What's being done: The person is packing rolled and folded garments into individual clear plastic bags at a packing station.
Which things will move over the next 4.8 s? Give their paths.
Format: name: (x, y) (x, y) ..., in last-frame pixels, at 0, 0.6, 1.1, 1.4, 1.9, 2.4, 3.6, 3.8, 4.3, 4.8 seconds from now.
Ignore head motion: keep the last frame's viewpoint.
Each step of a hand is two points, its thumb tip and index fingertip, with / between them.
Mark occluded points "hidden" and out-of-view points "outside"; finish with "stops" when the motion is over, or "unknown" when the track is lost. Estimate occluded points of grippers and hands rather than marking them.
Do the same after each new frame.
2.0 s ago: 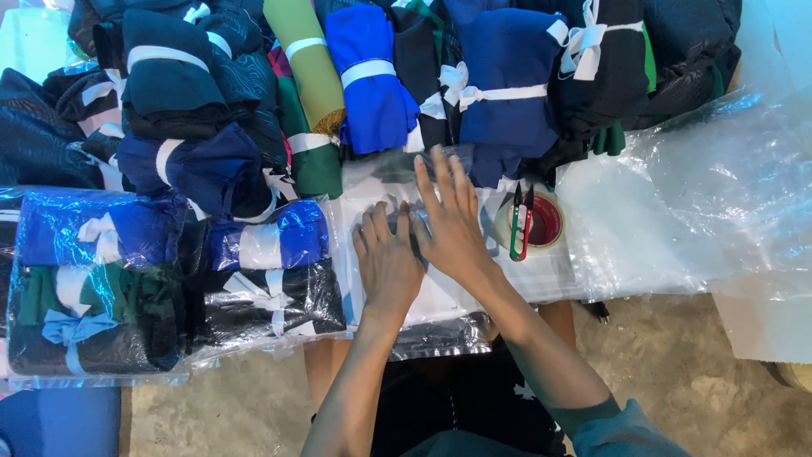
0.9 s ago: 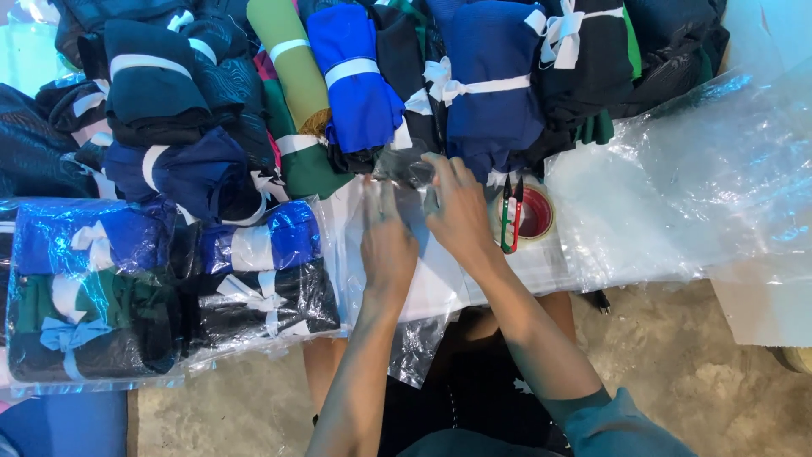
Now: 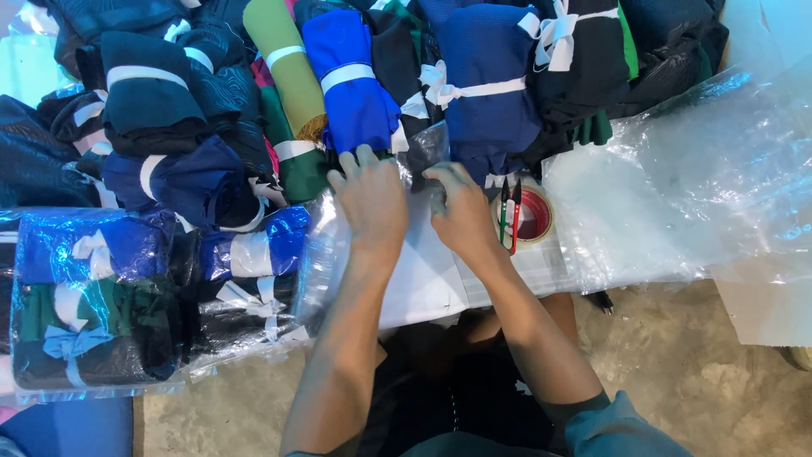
clear plastic bag: (362, 241) (321, 259) (321, 259) (320, 265) (316, 267) (315, 267) (318, 267) stops
black garment bundle with white tie: (398, 79) (398, 79) (398, 79) (398, 79) (398, 79) (401, 99) (422, 147) (424, 166) (427, 188) (435, 164)
left hand: (385, 174)/(384, 175) (410, 215)/(413, 188) (429, 197)/(417, 200) (393, 215)/(397, 210) (382, 214)/(380, 225) (381, 216)/(378, 225) (392, 208)/(374, 176) (386, 203)/(356, 170) (381, 219)/(374, 178) (398, 213)/(395, 202)
right hand: (444, 191)/(424, 173) (433, 203)/(440, 146) (426, 218)/(416, 212) (428, 212)/(425, 203) (412, 198)/(408, 176) (410, 166)/(424, 178) (430, 167)/(443, 154) (437, 194)/(441, 173) (430, 188)/(455, 165) (442, 197)/(448, 144)

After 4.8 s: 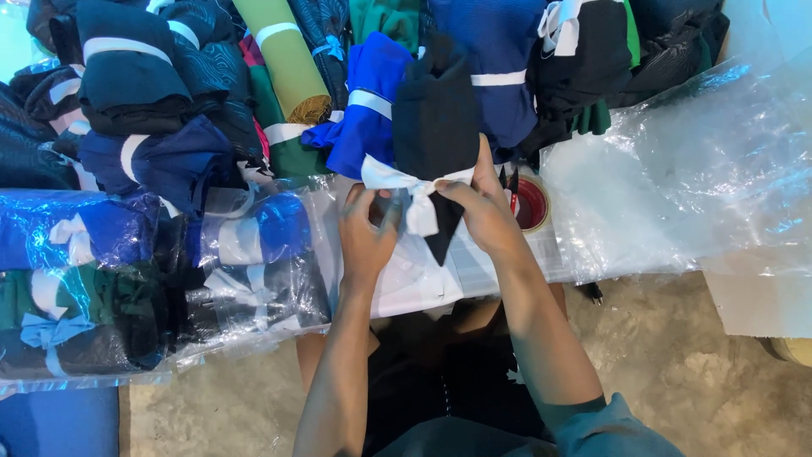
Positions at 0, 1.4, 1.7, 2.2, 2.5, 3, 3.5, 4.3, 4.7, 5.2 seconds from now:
black garment bundle with white tie: (435, 150) (399, 186) (402, 195) (399, 213) (397, 216) (404, 219) (409, 214) (411, 222) (412, 221) (430, 216)
left hand: (395, 200)/(392, 189) (368, 202)/(376, 211) (363, 206)/(378, 207) (363, 204)/(373, 211) (354, 209)/(369, 218) (364, 206)/(380, 208) (366, 200)/(375, 204) (377, 194)/(386, 190) (384, 195)/(387, 189) (418, 199)/(407, 171)
right hand: (441, 184)/(448, 129) (393, 207)/(412, 159) (410, 207)/(437, 232) (408, 204)/(403, 206) (414, 213)/(409, 223) (412, 223)/(427, 226) (424, 176)/(417, 194) (418, 193)/(401, 183) (418, 207)/(402, 191) (428, 200)/(431, 177)

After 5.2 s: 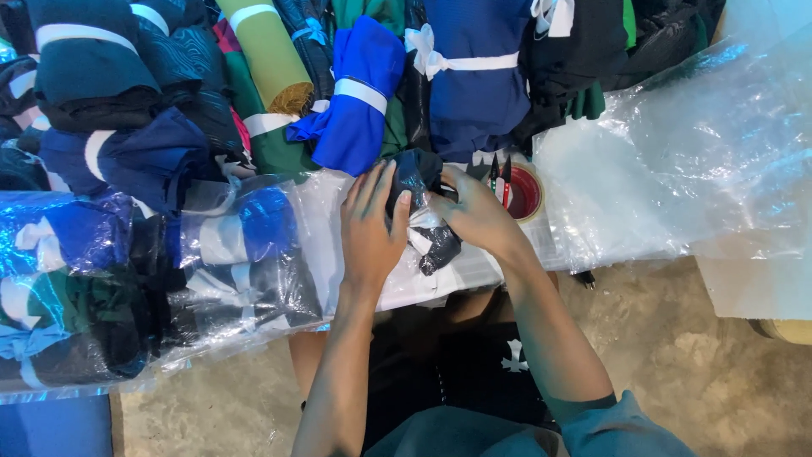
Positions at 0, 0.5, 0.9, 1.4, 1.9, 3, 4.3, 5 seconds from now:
clear plastic bag: (317, 248) (316, 249) (318, 245) (329, 245) (348, 236) (379, 233) (390, 231) (394, 231)
black garment bundle with white tie: (421, 209) (423, 227) (418, 230) (400, 231) (361, 217) (411, 224) (390, 217) (369, 224)
left hand: (408, 192)/(396, 163) (413, 199)/(412, 163) (417, 202)/(396, 162) (380, 209)/(393, 176) (419, 207)/(415, 177) (398, 214)/(373, 179) (418, 210)/(395, 180) (393, 217)/(386, 184)
right hand: (419, 193)/(421, 168) (392, 202)/(398, 193) (411, 227)/(406, 215) (403, 218)/(403, 208) (428, 240)/(415, 214) (417, 228)/(412, 219) (410, 223)/(405, 231) (396, 212)/(389, 196)

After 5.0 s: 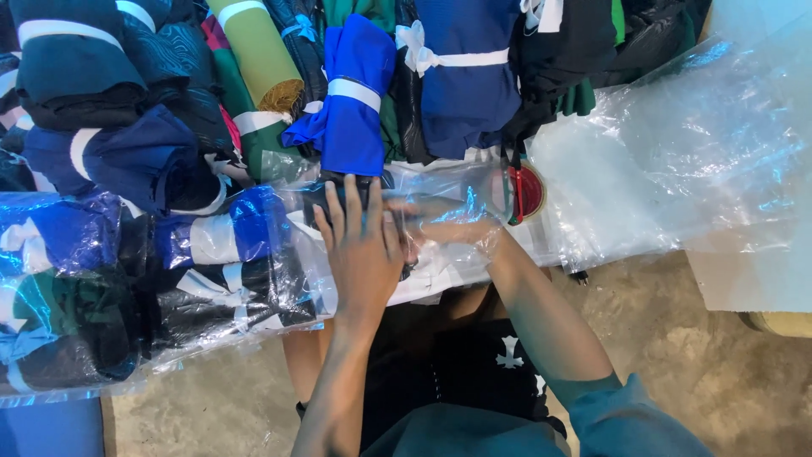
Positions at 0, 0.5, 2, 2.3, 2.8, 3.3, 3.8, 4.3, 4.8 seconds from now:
clear plastic bag: (387, 228) (393, 230) (394, 232) (406, 231) stops
black garment bundle with white tie: (362, 222) (354, 222) (337, 229) (352, 222) (350, 224) stops
left hand: (385, 214)/(378, 182) (383, 208)/(362, 180) (361, 199)/(336, 172) (370, 208)/(341, 177) (389, 211)/(356, 176) (378, 202)/(344, 172) (377, 198)/(344, 173) (369, 211)/(339, 175) (370, 219)/(375, 180)
right hand: (389, 210)/(382, 194) (396, 237)/(380, 235) (373, 251)/(378, 258) (384, 192)/(379, 193) (386, 216)/(373, 207) (392, 230)/(376, 226) (398, 222)/(387, 218) (430, 227)/(423, 224) (401, 205)/(398, 204)

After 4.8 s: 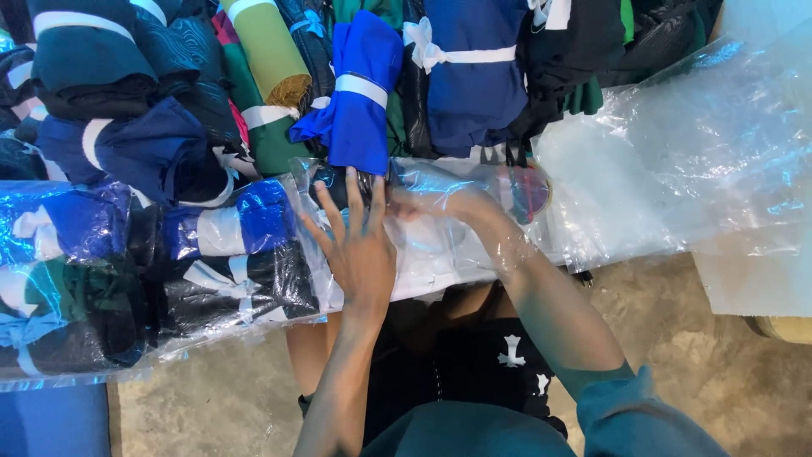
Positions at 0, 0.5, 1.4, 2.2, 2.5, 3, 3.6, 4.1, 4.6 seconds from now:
royal blue garment bundle with white tie: (360, 93) (360, 93) (360, 93) (360, 93) (360, 93) (364, 96) (352, 121) (398, 146) (445, 163)
left hand: (375, 216)/(380, 177) (381, 220)/(386, 184) (411, 231)/(426, 187) (386, 223)/(401, 212) (368, 174)/(349, 143) (372, 171)/(319, 129) (369, 181)/(362, 173) (345, 199)/(352, 179) (396, 199)/(396, 169)
right hand: (406, 202)/(403, 201) (418, 173)/(402, 172) (416, 158)/(413, 148) (412, 192)/(420, 190) (389, 184)/(398, 168) (382, 157)/(393, 125) (375, 155)/(379, 141) (376, 157)/(401, 133) (443, 148)/(450, 139)

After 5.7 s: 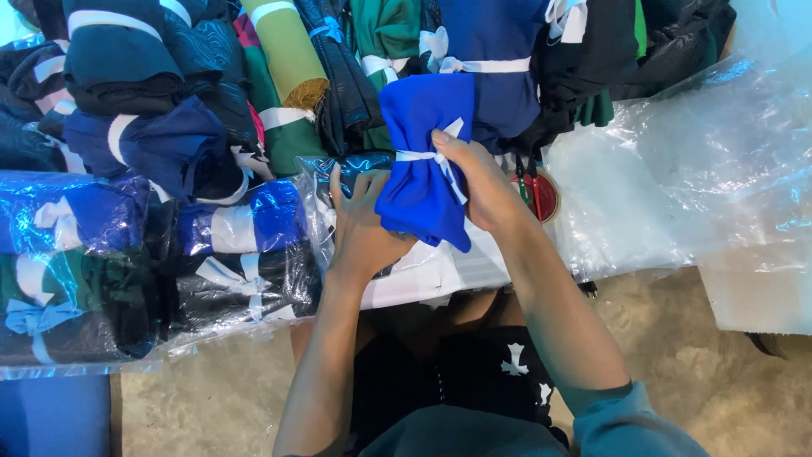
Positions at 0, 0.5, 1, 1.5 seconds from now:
royal blue garment bundle with white tie: (426, 159) (426, 171) (419, 185) (419, 179)
left hand: (431, 221)/(409, 184) (416, 202)/(406, 184) (406, 189)/(398, 180) (424, 197)/(412, 180)
right hand: (426, 131)/(427, 123) (432, 149)/(416, 145) (424, 163)/(396, 162) (422, 165)/(403, 159)

